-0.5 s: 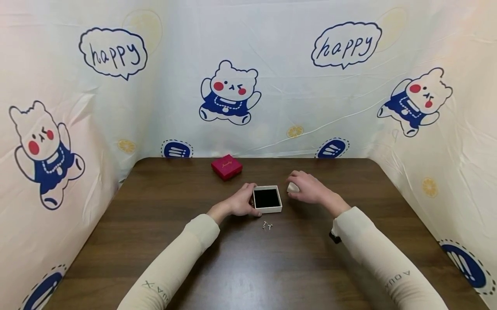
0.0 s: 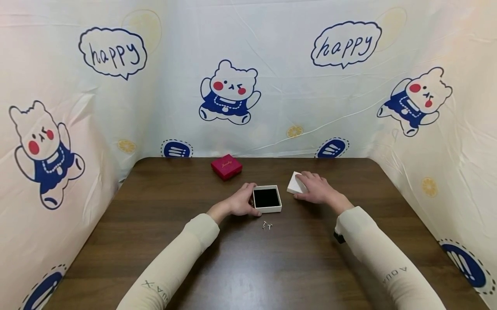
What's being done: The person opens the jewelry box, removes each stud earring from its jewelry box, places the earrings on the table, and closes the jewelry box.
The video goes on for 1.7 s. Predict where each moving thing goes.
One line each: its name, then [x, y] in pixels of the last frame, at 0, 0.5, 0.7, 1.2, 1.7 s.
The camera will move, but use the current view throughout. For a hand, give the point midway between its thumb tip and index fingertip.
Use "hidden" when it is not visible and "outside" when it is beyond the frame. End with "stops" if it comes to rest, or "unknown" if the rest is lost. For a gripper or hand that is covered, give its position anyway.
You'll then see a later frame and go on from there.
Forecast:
white jewelry box lid: [298, 183] [293, 182] [286, 186] [273, 193] [265, 197]
right hand: [288, 185] [284, 183] [277, 186] [263, 195] [254, 200]

